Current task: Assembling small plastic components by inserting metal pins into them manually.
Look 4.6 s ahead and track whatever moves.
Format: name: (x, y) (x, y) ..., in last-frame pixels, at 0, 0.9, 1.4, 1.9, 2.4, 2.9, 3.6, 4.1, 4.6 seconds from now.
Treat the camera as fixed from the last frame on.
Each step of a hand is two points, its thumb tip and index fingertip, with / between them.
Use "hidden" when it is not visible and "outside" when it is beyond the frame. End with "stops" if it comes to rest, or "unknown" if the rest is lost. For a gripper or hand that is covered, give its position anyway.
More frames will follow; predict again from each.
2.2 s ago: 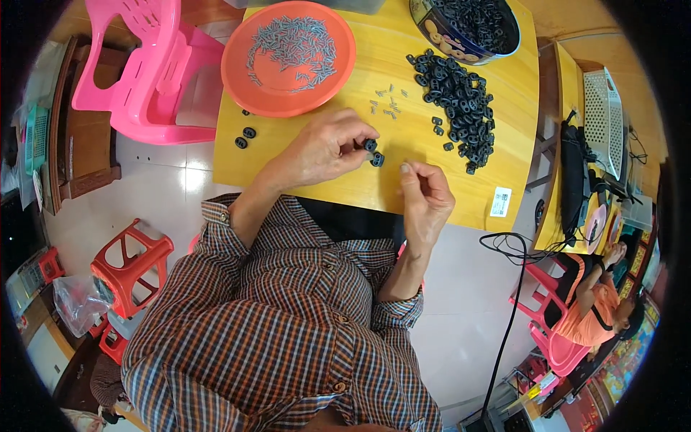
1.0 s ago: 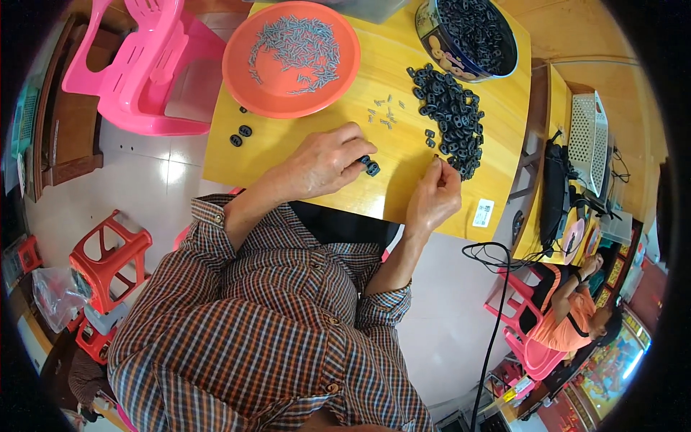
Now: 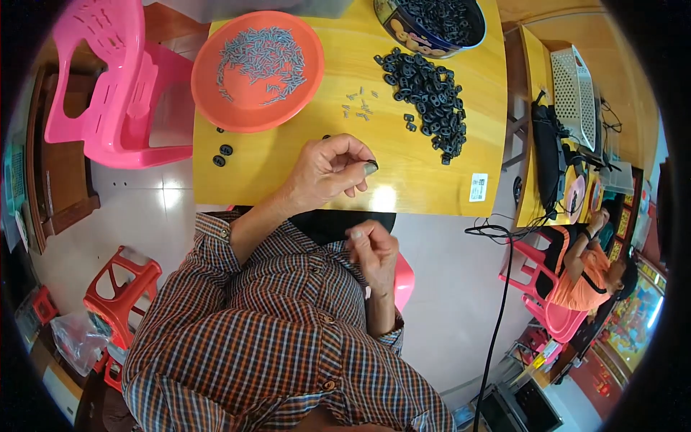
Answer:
left hand: (366, 169)/(369, 163) (362, 169)/(365, 164) (360, 165)/(361, 161) (361, 169)/(363, 164) (370, 171)/(371, 166) (365, 158)/(371, 151) (362, 167)/(370, 159) (361, 155)/(366, 154) (357, 154)/(359, 154)
right hand: (357, 230)/(352, 236) (363, 320)/(358, 315) (353, 321)/(349, 318) (348, 313)/(347, 312) (355, 303)/(356, 303) (372, 308)/(374, 309) (380, 170)/(377, 170) (378, 162)/(374, 166) (370, 162)/(369, 162)

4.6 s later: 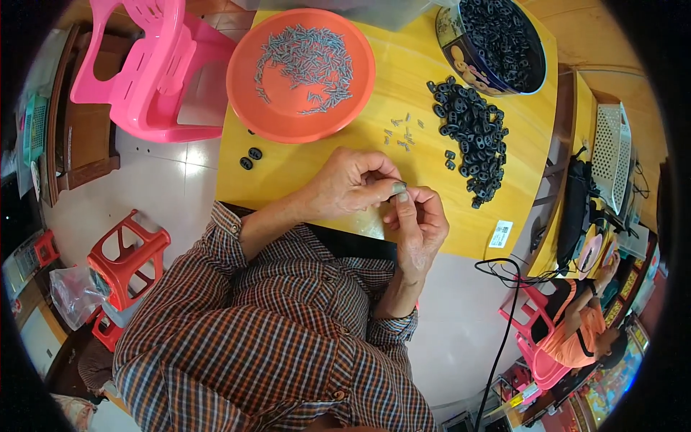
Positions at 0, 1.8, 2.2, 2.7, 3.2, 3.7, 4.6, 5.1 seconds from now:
small black plastic insert: (403, 185) (418, 174) (439, 178) (443, 180) (443, 184) (438, 184) (432, 181) (429, 181)
left hand: (394, 184)/(396, 184) (391, 138)/(398, 128) (412, 164)/(416, 159) (424, 192)/(425, 185) (428, 181)/(430, 180) (426, 177)/(428, 177) (419, 175)/(423, 175) (416, 173)/(421, 174)
right hand: (405, 195)/(404, 193) (423, 182)/(419, 184) (437, 185)/(438, 183) (442, 189)/(443, 187) (445, 192)/(442, 191) (439, 192)/(436, 192) (433, 188)/(430, 190) (430, 187)/(427, 186)

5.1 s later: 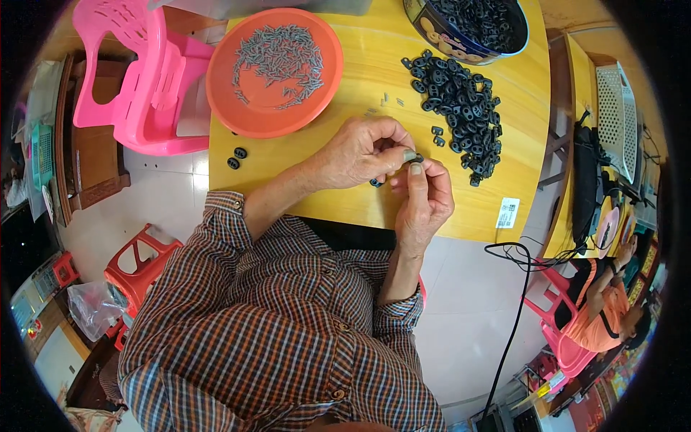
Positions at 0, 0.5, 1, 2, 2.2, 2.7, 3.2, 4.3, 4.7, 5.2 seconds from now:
small black plastic insert: (416, 160) (420, 159) (418, 158) (428, 165) (435, 167) (437, 166) (436, 165) (437, 168) (434, 167) (432, 166)
left hand: (402, 153)/(407, 153) (405, 150)/(406, 152) (405, 152)/(404, 154) (400, 135)/(401, 135) (406, 131)/(407, 123) (426, 107)/(429, 102) (417, 124)/(420, 119) (412, 148)/(429, 135) (413, 158)/(429, 137) (412, 162)/(429, 142)
right hand: (418, 166)/(415, 165) (425, 168)/(419, 169) (420, 168)/(418, 170) (431, 172)/(425, 178) (437, 175)/(433, 182) (440, 175)/(434, 179) (438, 173)/(433, 177) (442, 175)/(436, 179) (437, 173)/(433, 179) (436, 172)/(432, 179)

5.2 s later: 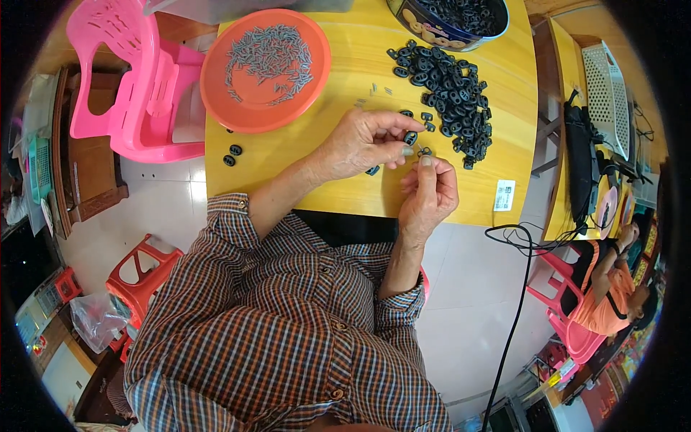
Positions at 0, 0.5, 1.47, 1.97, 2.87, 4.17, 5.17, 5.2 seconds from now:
black oval plastic shell: (410, 137) (411, 139) (410, 147) (409, 151) (406, 167) (355, 149) hidden hidden
left hand: (405, 149)/(420, 129) (406, 151)/(424, 131) (401, 156)/(421, 143) (399, 159)/(417, 147) (396, 171)/(417, 165) (346, 156)/(357, 136) (354, 122)/(362, 113) (355, 121)/(362, 111)

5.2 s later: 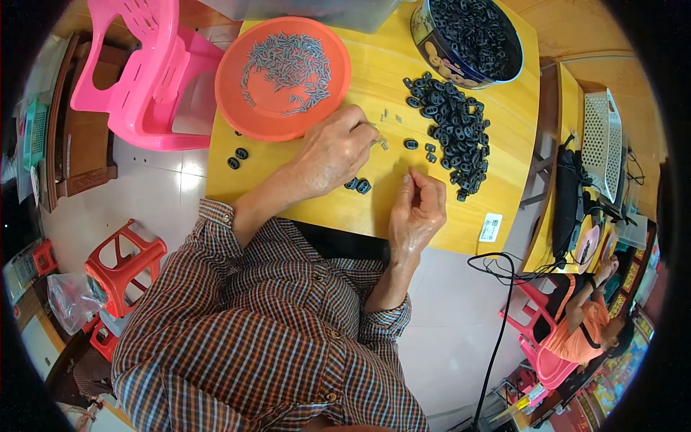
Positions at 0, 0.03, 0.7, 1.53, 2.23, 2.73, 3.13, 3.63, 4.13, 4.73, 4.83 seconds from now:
small black plastic insert: (431, 158) (431, 158) (431, 157) (422, 169) (421, 170) (420, 168) (419, 169) (431, 170) (439, 172) (432, 174) (431, 173)
left hand: (364, 144)/(373, 136) (364, 143)/(373, 135) (365, 125)/(373, 114) (366, 126)/(369, 120) (367, 123)/(369, 117) (367, 125)/(369, 117) (374, 134)/(375, 127) (409, 167)/(412, 164) (421, 181)/(425, 179) (419, 165)/(424, 165) (419, 165)/(424, 165)
right hand: (408, 179)/(412, 173) (409, 178)/(413, 172) (433, 166)/(440, 158) (425, 176)/(430, 171) (425, 174)/(422, 173) (423, 174)/(421, 172) (422, 173)/(420, 172) (432, 176)/(434, 171) (440, 180)/(440, 176) (439, 181)/(432, 177) (438, 181)/(431, 177)

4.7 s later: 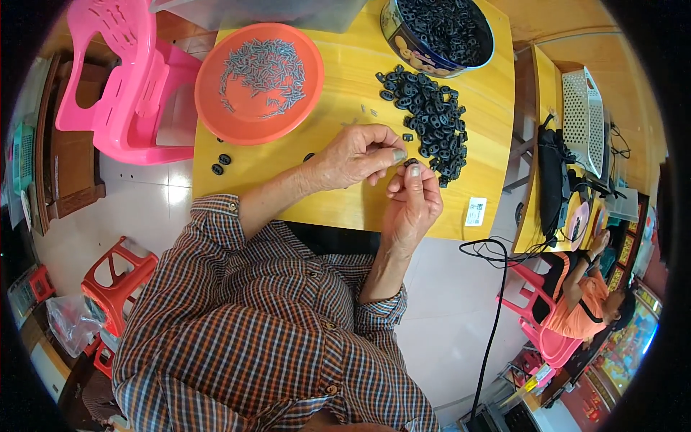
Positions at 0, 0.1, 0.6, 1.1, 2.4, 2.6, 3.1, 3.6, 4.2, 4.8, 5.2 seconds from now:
right hand: (418, 168)/(411, 165) (417, 168)/(410, 165) (412, 170)/(407, 169) (416, 170)/(413, 168) (417, 173)/(412, 170) (416, 173)/(409, 172) (412, 172)/(406, 172) stops

